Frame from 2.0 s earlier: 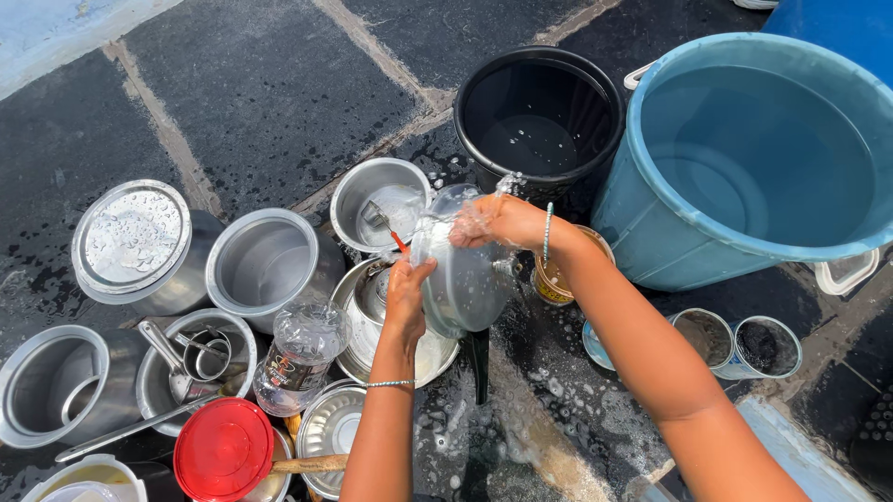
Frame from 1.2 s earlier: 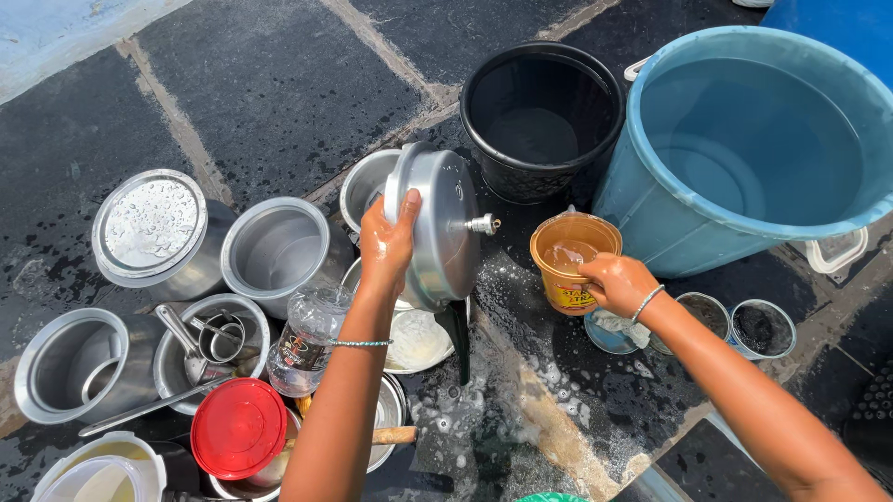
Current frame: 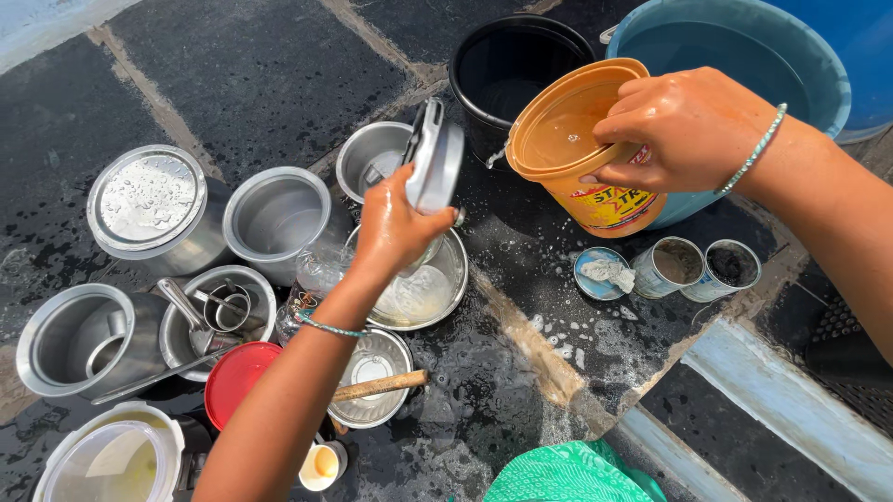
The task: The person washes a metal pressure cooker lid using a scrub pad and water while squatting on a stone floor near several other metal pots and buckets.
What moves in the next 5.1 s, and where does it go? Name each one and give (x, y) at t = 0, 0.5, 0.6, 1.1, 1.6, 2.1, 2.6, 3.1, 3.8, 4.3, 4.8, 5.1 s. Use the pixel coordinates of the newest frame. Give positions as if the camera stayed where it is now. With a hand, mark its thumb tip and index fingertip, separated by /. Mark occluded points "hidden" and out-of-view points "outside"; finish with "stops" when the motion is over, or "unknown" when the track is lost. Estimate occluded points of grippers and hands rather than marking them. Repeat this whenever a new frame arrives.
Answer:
metal pressure cooker lid with black handle: (434, 170) (492, 192) (480, 198) (447, 232) (438, 253) (446, 248) (472, 270) (450, 269) (444, 254) (445, 247) (392, 185) (387, 118)
orange plastic tub with yellow label: (586, 151) (629, 186) (606, 204) (559, 218) (538, 246) stops
left hand: (454, 212)/(431, 167) (517, 263)/(529, 250) (500, 268)/(513, 253) (457, 289)/(467, 280) (437, 313)/(446, 304) (422, 301)/(385, 259) (411, 289)/(415, 275) (388, 280)/(395, 267) (385, 280)/(392, 266) (384, 274)/(385, 264) (352, 196)/(330, 182) (363, 213)/(371, 206)
right hand: (602, 177)/(613, 146) (617, 223)/(621, 183) (583, 244)/(582, 213) (564, 225)/(572, 210) (521, 270)/(529, 262) (497, 262)/(506, 235) (442, 271)/(448, 225) (484, 343)/(457, 329) (463, 316)/(459, 313) (486, 277)/(507, 234) (409, 241)/(420, 212) (407, 138)/(414, 125)

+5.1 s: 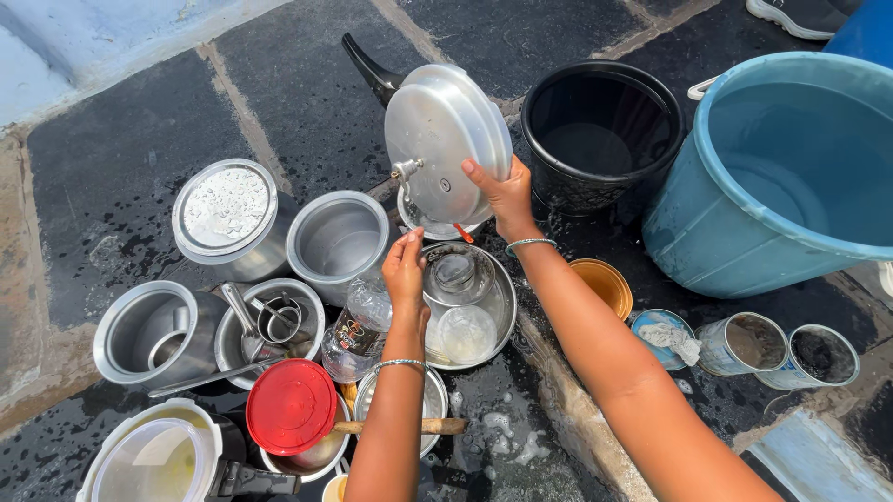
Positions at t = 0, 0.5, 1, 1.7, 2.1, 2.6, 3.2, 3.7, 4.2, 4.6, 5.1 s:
metal pressure cooker lid with black handle: (446, 146) (477, 228) (462, 264) (465, 224) (441, 218) (430, 234) (473, 240) (486, 242) (490, 255) (517, 282) (511, 303)
orange plastic tub with yellow label: (600, 290) (600, 290) (594, 278) (596, 171) (566, 184) (605, 220) (614, 250) (629, 276) (598, 294) (611, 290) (611, 290)
left hand: (411, 235)/(419, 229) (397, 253)/(423, 243) (434, 238)/(441, 236) (481, 175)/(455, 159) (414, 162)/(407, 183) (351, 250)/(383, 235) (494, 304)/(503, 293) (499, 301)/(507, 291) (503, 317)/(512, 306) (495, 362)/(482, 332) (443, 309)/(458, 296)
right hand: (465, 169)/(472, 155) (559, 232)/(524, 237) (609, 301)/(614, 291) (601, 219)/(616, 183) (557, 234)/(561, 207) (590, 243)/(609, 216) (564, 298)/(573, 278) (618, 275)/(632, 268) (573, 313)/(592, 290) (569, 294)/(575, 273) (549, 315)/(550, 268)

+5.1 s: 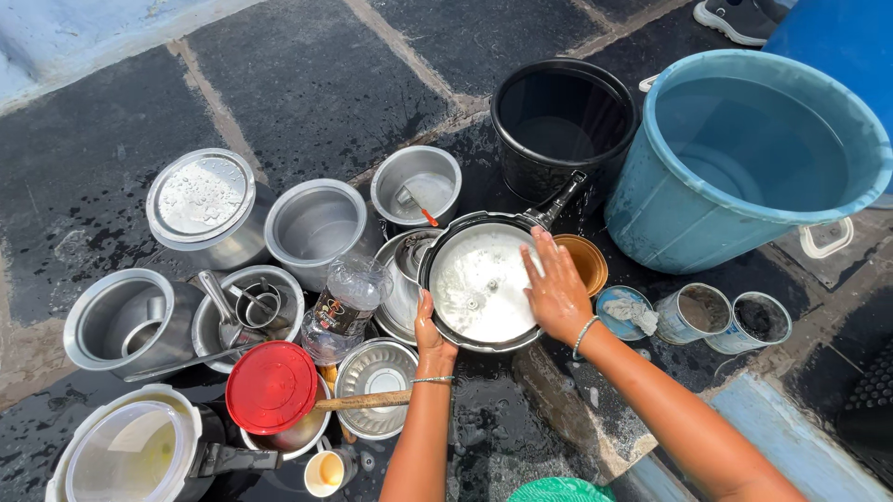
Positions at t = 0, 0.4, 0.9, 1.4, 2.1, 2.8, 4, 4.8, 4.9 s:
metal pressure cooker lid with black handle: (488, 282) (515, 293) (497, 290) (492, 282) (495, 291) (515, 300) (462, 294) (455, 285) (458, 277)
left hand: (424, 290)/(438, 278) (454, 300)/(457, 285) (441, 292)/(440, 278) (435, 293)/(432, 281) (430, 301)/(437, 289) (449, 301)/(454, 293) (403, 308)/(400, 294) (398, 311)/(401, 300) (399, 306)/(406, 295)
right hand: (525, 290)/(524, 245) (455, 308)/(458, 269) (491, 307)/(487, 252) (462, 333)/(456, 314) (473, 341)/(486, 346) (480, 321)/(451, 291) (496, 325)/(505, 324) (444, 338)/(463, 344) (470, 319)/(490, 322)

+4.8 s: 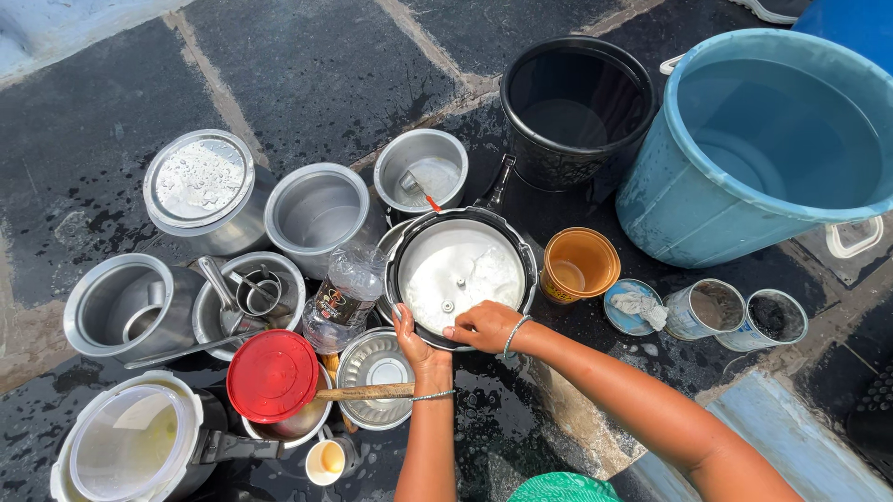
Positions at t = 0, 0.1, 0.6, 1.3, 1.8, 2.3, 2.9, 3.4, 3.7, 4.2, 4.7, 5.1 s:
metal pressure cooker lid with black handle: (460, 279) (464, 270) (460, 254) (438, 229) (614, 195) (661, 156) (704, 121) (697, 146) (707, 154) (700, 165) (693, 148) (711, 134)
left hand: (401, 305)/(404, 293) (403, 299)/(410, 288) (407, 284)/(416, 269) (473, 260)/(447, 244) (555, 210)/(543, 193) (745, 177)/(719, 148) (722, 161)/(699, 162) stops
right hand: (448, 333)/(467, 338) (475, 313)/(495, 316) (497, 260)/(503, 257) (431, 264)/(432, 229) (704, 42)/(727, 26) unknown

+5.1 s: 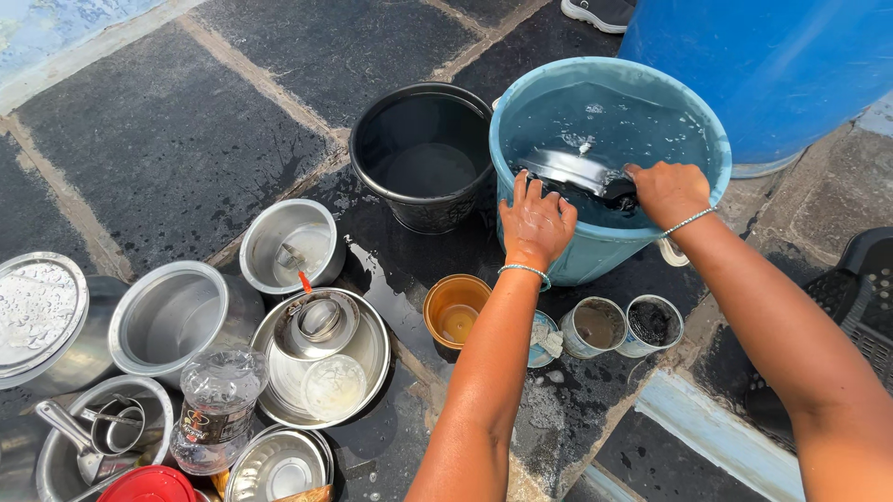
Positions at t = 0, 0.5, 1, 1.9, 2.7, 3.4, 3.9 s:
metal pressure cooker lid with black handle: (564, 170) (607, 145) (597, 130) (620, 119) (632, 100) (697, 122) outside
left hand: (564, 203)/(555, 201) (562, 201)/(553, 195) (559, 201)/(550, 195) (555, 202)/(547, 195) (554, 201)/(547, 197) (535, 196)/(528, 195) (785, 359)/(771, 309)
right hand: (650, 187)/(624, 177) (726, 213)/(701, 178) (686, 229)/(698, 186) (657, 226)/(690, 197) (655, 225)/(690, 196) (701, 266)/(732, 242) outside

